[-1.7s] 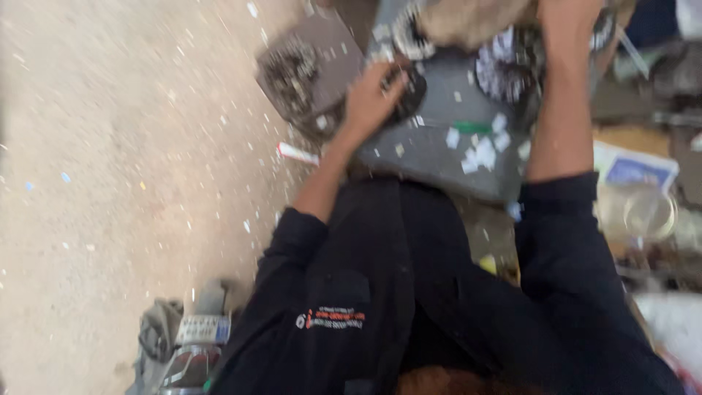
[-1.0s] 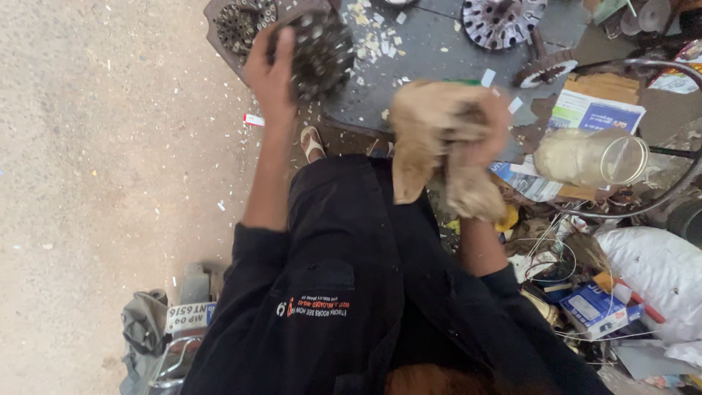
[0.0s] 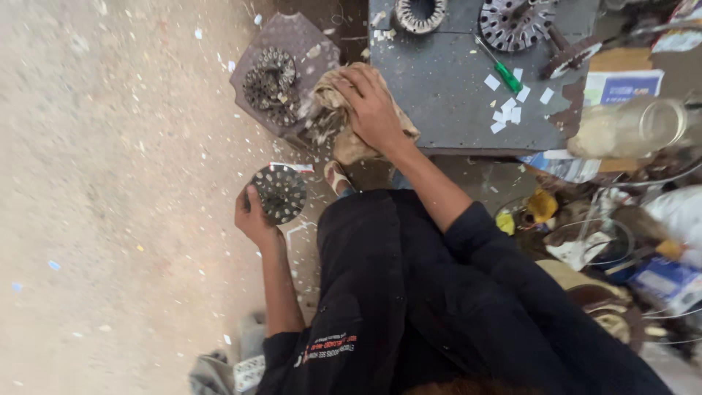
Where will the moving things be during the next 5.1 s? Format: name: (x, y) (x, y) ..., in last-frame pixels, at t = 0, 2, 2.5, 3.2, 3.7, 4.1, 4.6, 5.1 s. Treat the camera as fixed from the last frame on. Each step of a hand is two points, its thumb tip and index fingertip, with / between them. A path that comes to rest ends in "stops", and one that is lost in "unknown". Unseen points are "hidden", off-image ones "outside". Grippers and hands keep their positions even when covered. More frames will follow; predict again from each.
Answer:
black slotted stator with shaft: (276, 194) (387, 96) (396, 87) (407, 75) (397, 71) (390, 88) (382, 109) (375, 128)
tan cloth rag: (360, 110) hidden (434, 93) (392, 128) (412, 131) (401, 87) (381, 121) (384, 144)
left hand: (249, 189)/(252, 184) (375, 85)/(373, 70) (377, 79)/(382, 67) (387, 69)/(399, 54) (388, 59)/(394, 44) (390, 93)/(387, 70) (354, 86)/(361, 69) (352, 94)/(356, 77)

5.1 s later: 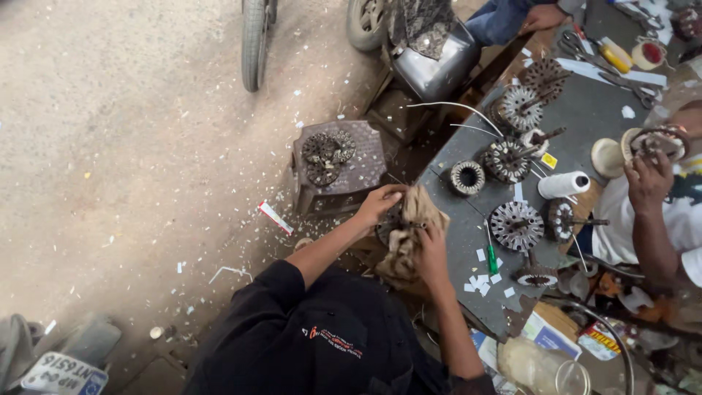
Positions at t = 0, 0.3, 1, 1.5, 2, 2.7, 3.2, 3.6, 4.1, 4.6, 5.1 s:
black slotted stator with shaft: (396, 225) (395, 223) (421, 219) (445, 232) (459, 222) (448, 228) (441, 231) (440, 227) (433, 226) (435, 225) (453, 231)
tan cloth rag: (415, 230) (525, 202) (561, 215) stops
small white paper piece: hidden hidden hidden hidden (462, 233) (444, 225) (450, 225) (450, 223) hidden hidden hidden
small white paper piece: hidden hidden hidden hidden hidden hidden hidden hidden (457, 289) (444, 303) (458, 285)
left hand: (401, 191)/(408, 186) (402, 194)/(407, 190) (396, 191)/(400, 190) (440, 224)/(440, 212) (455, 235)/(455, 229) (433, 220)/(433, 215) (431, 223)/(433, 214) (431, 221)/(433, 212) (430, 218)/(425, 202) (435, 218)/(431, 204) (446, 237)/(453, 222)
right hand: (418, 242)/(416, 222) (566, 203)/(578, 182) (398, 229)/(447, 191) (482, 262)/(486, 252) (452, 238)/(456, 229) (445, 232)/(452, 224) (447, 228)/(451, 225) (450, 226)/(454, 224) (464, 293)/(464, 281) (440, 314)/(442, 304) (460, 285)/(468, 281)

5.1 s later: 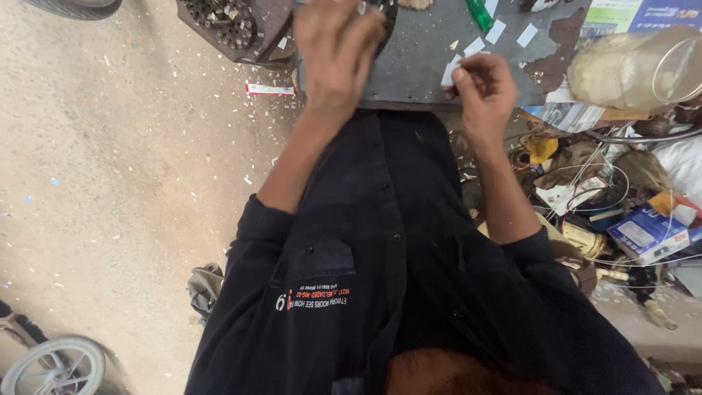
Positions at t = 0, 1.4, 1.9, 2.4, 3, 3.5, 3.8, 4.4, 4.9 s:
black slotted stator with shaft: (378, 24) outside outside outside (371, 13) (362, 9) (346, 13) (343, 23) (367, 8)
small white paper piece: hidden outside hidden hidden outside outside outside (343, 2) hidden
small white paper piece: (451, 74) (414, 40) (387, 33) (374, 51) outside outside outside (331, 15) hidden
left hand: (379, 37)/(367, 12) (403, 54)/(397, 32) (384, 50)/(381, 41) (361, 39)/(356, 29) (354, 2)/outside (345, 5)/outside outside (329, 24)/(317, 8) (364, 14)/outside
right hand: (453, 71)/(463, 57) (462, 93)/(461, 87) (399, 45)/(395, 21) (387, 56)/(378, 30) (388, 6)/outside outside outside (447, 21)/(447, 8) (458, 71)/(460, 54)

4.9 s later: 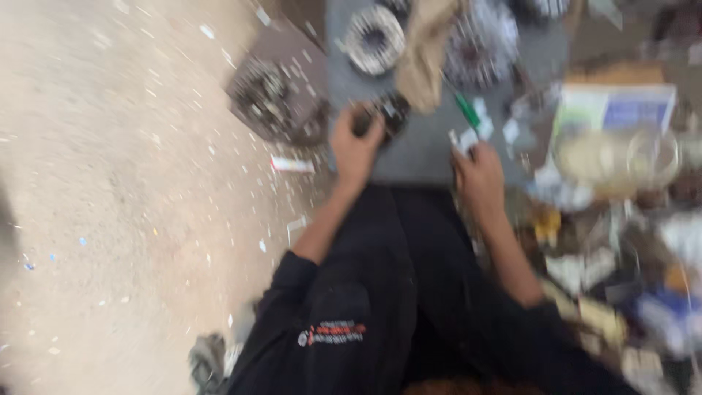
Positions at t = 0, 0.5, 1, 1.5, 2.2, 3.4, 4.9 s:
black slotted stator with shaft: (384, 116) (396, 114) (405, 111) (410, 122) (423, 120) (423, 132) (427, 127)
small white paper piece: (454, 138) (438, 189) (445, 191) (441, 126) (417, 147) (422, 130) hidden
left hand: (382, 120)/(365, 107) (396, 116)/(383, 100) (403, 116)/(389, 100) (411, 134)/(407, 122) (412, 149)/(409, 145) (412, 134)/(413, 120) (422, 126)/(409, 104)
right hand: (453, 166)/(454, 154) (446, 199)/(441, 188) (454, 197)/(452, 188) (448, 131)/(451, 119) (420, 146)/(419, 138) (429, 133)/(432, 125) (513, 148)/(525, 144)

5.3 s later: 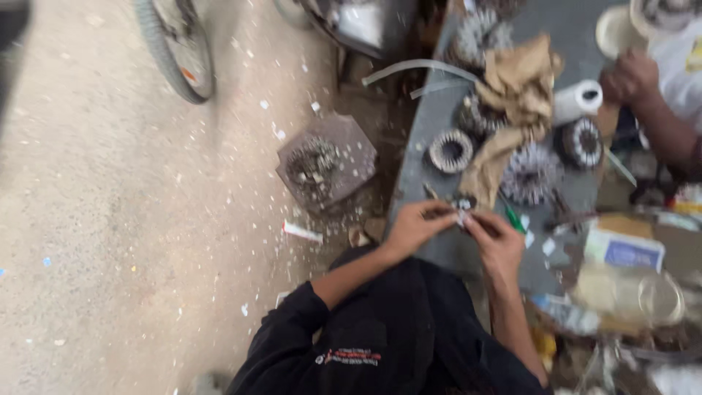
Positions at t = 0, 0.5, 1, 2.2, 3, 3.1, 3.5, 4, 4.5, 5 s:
black slotted stator with shaft: (461, 206) (461, 206) (449, 211) (452, 179) (449, 193) (453, 192) (456, 185) (456, 185) (448, 197) (446, 195)
small white paper piece: (461, 218) (446, 230) (446, 206) hidden hidden hidden hidden hidden hidden hidden
small white paper piece: hidden (512, 238) (512, 238) (510, 210) (473, 198) (462, 194) (454, 192) (444, 202) (459, 197) (452, 189)
left hand: (457, 216)/(457, 210) (442, 223)/(441, 220) (437, 208)/(439, 201) (448, 182)/(439, 169) (449, 196)/(447, 183) (450, 195)/(452, 187) (447, 195)/(448, 188) (435, 205)/(433, 202) (430, 196)/(433, 186) (431, 193)/(436, 184)
right hand: (469, 219)/(470, 212) (453, 234)/(455, 222) (450, 213)/(455, 207) (506, 221)/(520, 226) (481, 204)/(492, 191) (470, 199)/(477, 188) (459, 198)/(460, 188) (445, 218)/(448, 205) (455, 205)/(460, 199) (448, 193)/(454, 190)

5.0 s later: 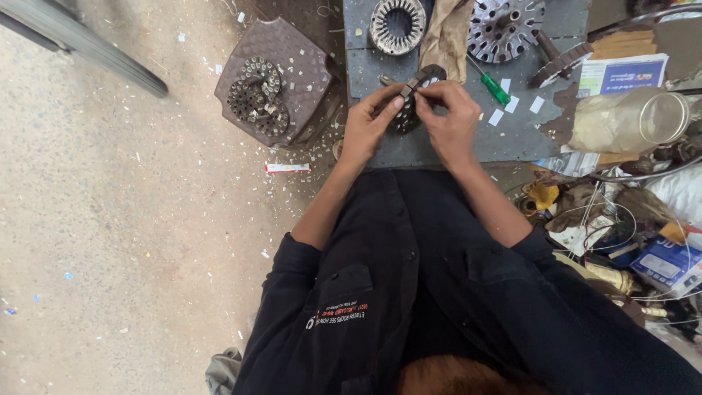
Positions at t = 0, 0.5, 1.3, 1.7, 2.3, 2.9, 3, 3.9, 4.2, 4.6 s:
black slotted stator with shaft: (416, 99) (417, 97) (415, 93) (414, 91) (421, 84) (427, 77) (427, 77) (420, 92) (425, 88) (409, 96)
small white paper piece: (496, 117) (496, 117) (493, 108) (466, 93) (443, 90) (412, 108) (411, 109) (421, 85) (423, 80) hidden
left hand: (399, 101)/(404, 87) (399, 100)/(402, 86) (415, 92)/(402, 71) (418, 85)/(405, 61) (441, 87)/(439, 66) (414, 107)/(408, 109) (408, 109)/(405, 108) (404, 90)/(405, 78) (408, 91)/(405, 74) (409, 90)/(397, 74)
right hand: (419, 96)/(425, 90) (422, 95)/(425, 90) (485, 119)/(502, 117) (468, 95)/(475, 84) (451, 86)/(453, 70) (421, 109)/(418, 98) (420, 124)/(417, 105) (424, 90)/(429, 81) (451, 82)/(453, 76) (542, 95)/(550, 87)

